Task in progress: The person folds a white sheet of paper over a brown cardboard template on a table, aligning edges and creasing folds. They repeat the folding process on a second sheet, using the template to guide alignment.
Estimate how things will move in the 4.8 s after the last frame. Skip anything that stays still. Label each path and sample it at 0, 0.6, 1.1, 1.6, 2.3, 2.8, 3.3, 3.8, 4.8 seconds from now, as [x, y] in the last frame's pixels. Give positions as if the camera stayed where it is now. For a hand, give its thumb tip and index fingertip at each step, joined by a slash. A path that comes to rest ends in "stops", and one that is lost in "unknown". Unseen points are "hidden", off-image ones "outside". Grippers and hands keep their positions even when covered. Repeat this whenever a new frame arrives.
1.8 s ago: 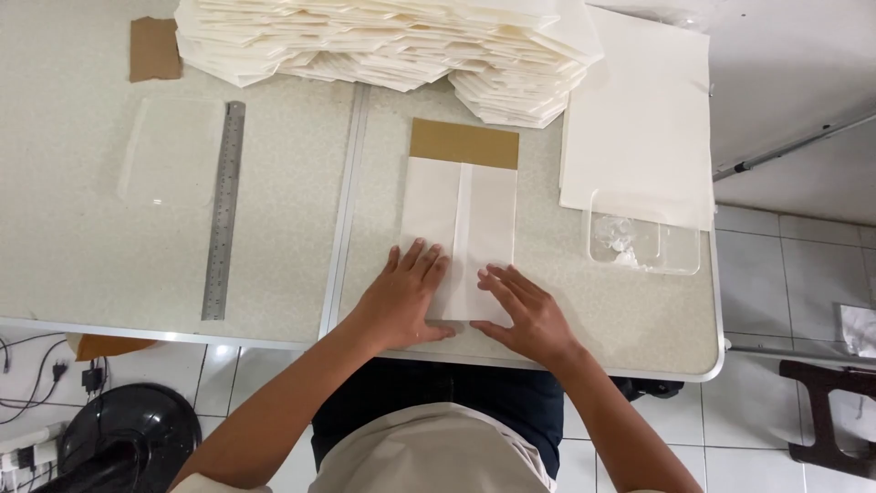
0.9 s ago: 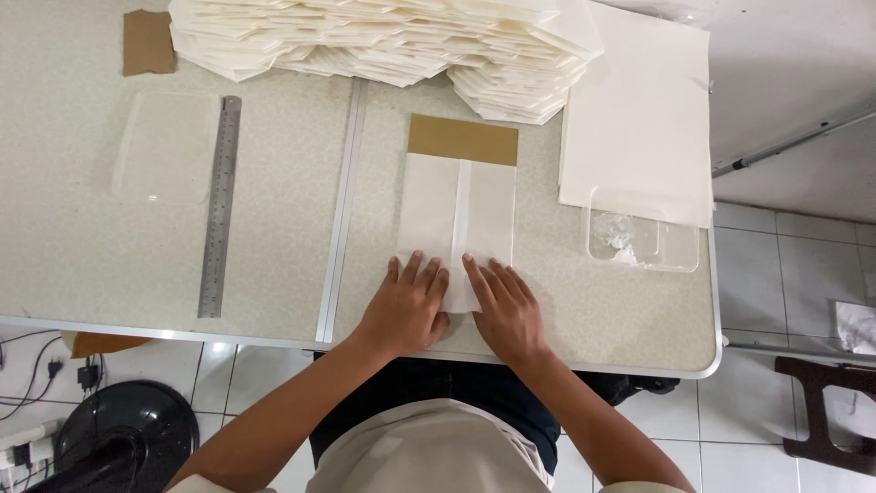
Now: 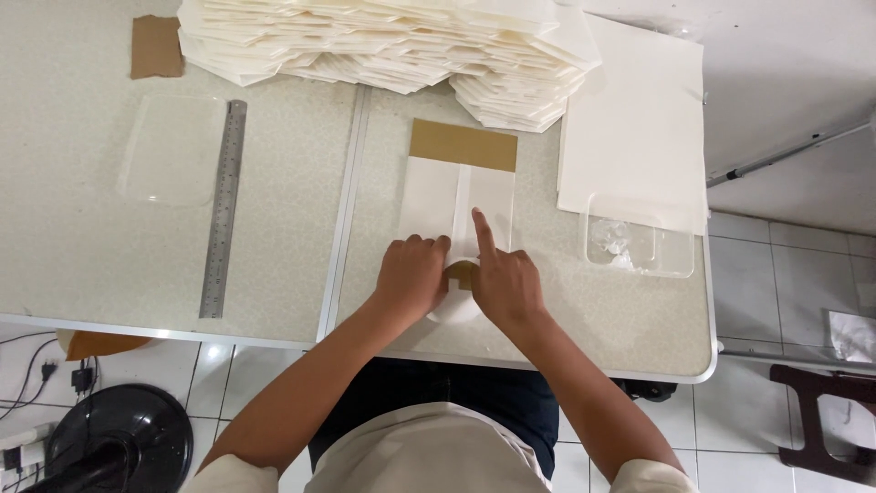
left hand: [444, 270]/[444, 252] [463, 243]/[453, 254] [466, 231]/[459, 247] [466, 213]/[465, 227] [467, 240]/[473, 220] [474, 244]/[479, 221] [466, 233]/[474, 208] [461, 211]/[464, 215] [460, 205]/[460, 208]
right hand: [483, 268]/[478, 214] [476, 263]/[482, 211] [483, 266]/[488, 220] [484, 237]/[487, 222] [492, 236]/[492, 211] [504, 232]/[498, 208] [486, 239]/[491, 211] [486, 237]/[489, 211] [481, 226]/[484, 186]

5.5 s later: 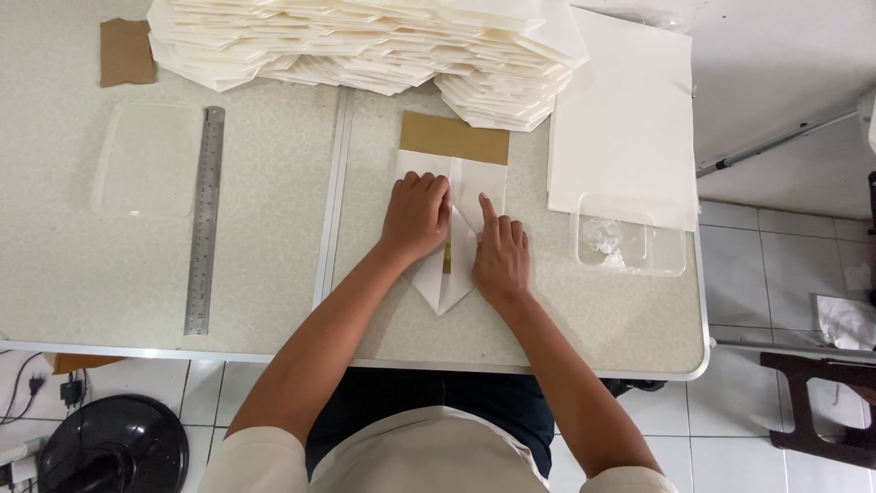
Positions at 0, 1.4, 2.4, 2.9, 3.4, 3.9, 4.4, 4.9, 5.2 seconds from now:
left hand: [444, 205]/[443, 205] [448, 200]/[460, 194] [444, 208]/[459, 198] [444, 205]/[454, 198] [442, 207]/[451, 198] [444, 208]/[449, 210] [440, 205]/[443, 198] stops
right hand: [486, 234]/[482, 200] [487, 235]/[485, 201] [486, 234]/[485, 203] [485, 233]/[483, 204] [486, 235]/[484, 203] [493, 242]/[492, 206] [469, 280]/[495, 237] [442, 310]/[476, 255] [455, 268]/[466, 224]

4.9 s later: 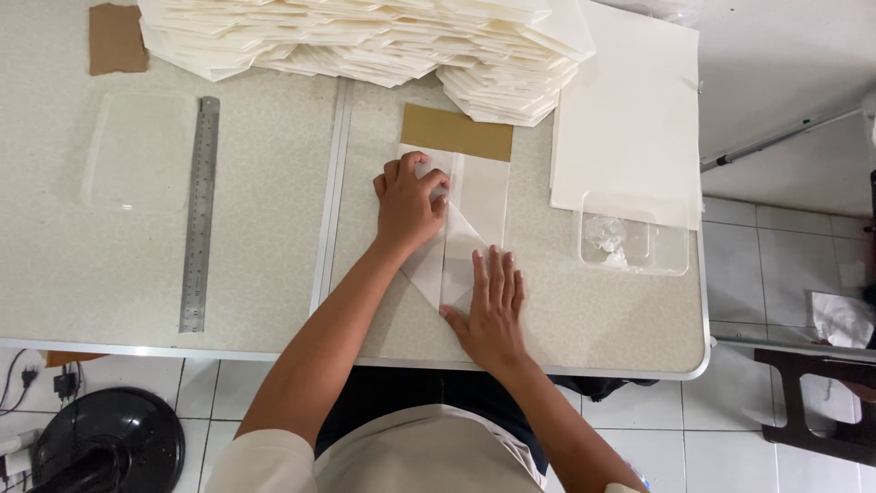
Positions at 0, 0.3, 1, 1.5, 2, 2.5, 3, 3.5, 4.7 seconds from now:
left hand: [440, 200]/[442, 193] [438, 198]/[440, 193] [438, 202]/[434, 200] [441, 203]/[437, 199] [432, 213]/[428, 185] [405, 254]/[406, 197] [429, 301]/[422, 207] [444, 318]/[427, 209] [446, 220]/[426, 209]
right hand: [441, 307]/[476, 252] [455, 265]/[466, 221] [450, 241]/[459, 201] [447, 243]/[456, 199] [445, 238]/[446, 198] [446, 238]/[445, 199] [445, 238]/[446, 198] [449, 239]/[481, 187] [468, 227]/[484, 175]

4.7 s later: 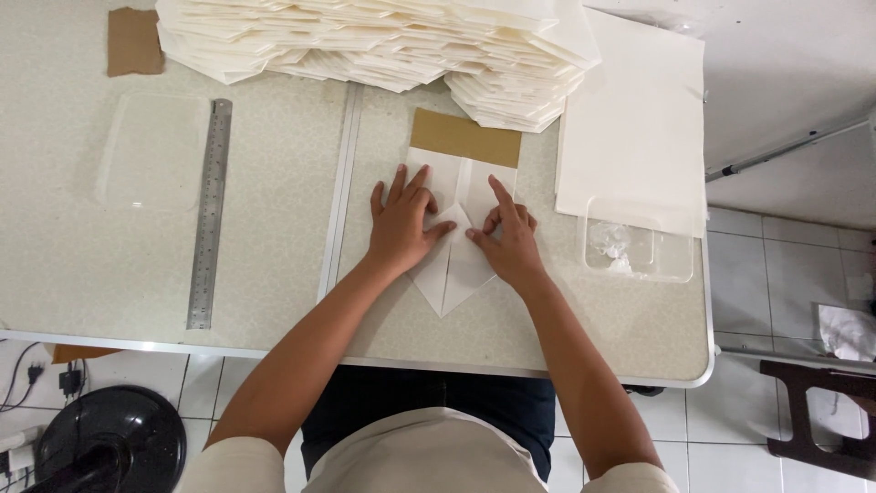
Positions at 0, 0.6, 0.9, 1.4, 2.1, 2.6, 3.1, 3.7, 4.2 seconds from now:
left hand: [452, 225]/[432, 215] [458, 221]/[461, 206] [453, 223]/[459, 206] [457, 223]/[460, 205] [456, 224]/[460, 206] [445, 220]/[461, 207] [450, 212]/[455, 200] stops
right hand: [473, 233]/[490, 182] [549, 240]/[575, 216] [640, 259]/[590, 229] [594, 264]/[613, 252] [593, 271]/[625, 241] [614, 278]/[558, 222] [438, 272]/[455, 222] stops

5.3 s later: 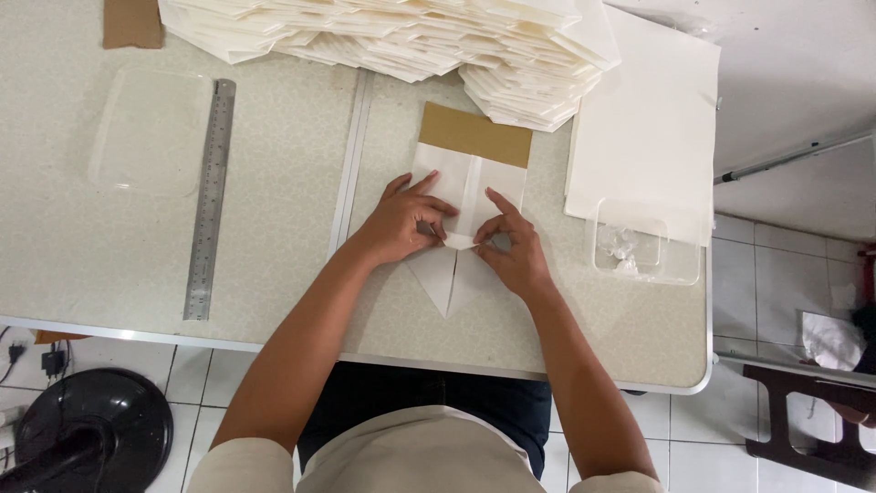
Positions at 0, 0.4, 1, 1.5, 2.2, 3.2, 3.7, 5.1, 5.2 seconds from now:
left hand: [443, 245]/[444, 242] [445, 257]/[445, 254] [454, 262]/[445, 232] [435, 231]/[421, 192] [452, 259]/[421, 192] [448, 232]/[437, 225] [450, 232]/[438, 225] [456, 275]/[463, 249] [457, 273]/[459, 255]
right hand: [479, 248]/[488, 194] [484, 256]/[474, 207] [459, 263]/[476, 197] [488, 240]/[504, 185] [456, 269]/[496, 197] [471, 266]/[462, 240] [462, 276]/[446, 252] [483, 277]/[501, 264] [480, 280]/[497, 265]

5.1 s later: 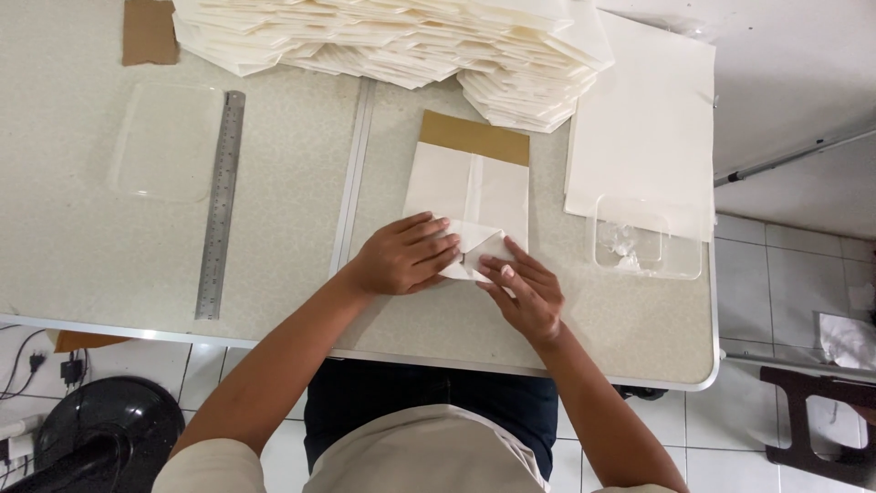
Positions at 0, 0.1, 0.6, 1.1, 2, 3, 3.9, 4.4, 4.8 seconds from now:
left hand: [455, 278]/[461, 253] [455, 277]/[458, 259] [453, 282]/[445, 269] [443, 295]/[439, 280] [451, 274]/[440, 273] [453, 266]/[443, 264] [449, 260]/[443, 262] [439, 258]/[437, 253] [442, 265]/[437, 255]
right hand: [480, 279]/[495, 265] [477, 282]/[492, 266] [463, 284]/[470, 254] [458, 296]/[438, 261] [462, 282]/[465, 226] [471, 270]/[483, 220] [465, 263]/[470, 209] [462, 266]/[469, 209] [462, 270]/[467, 212]

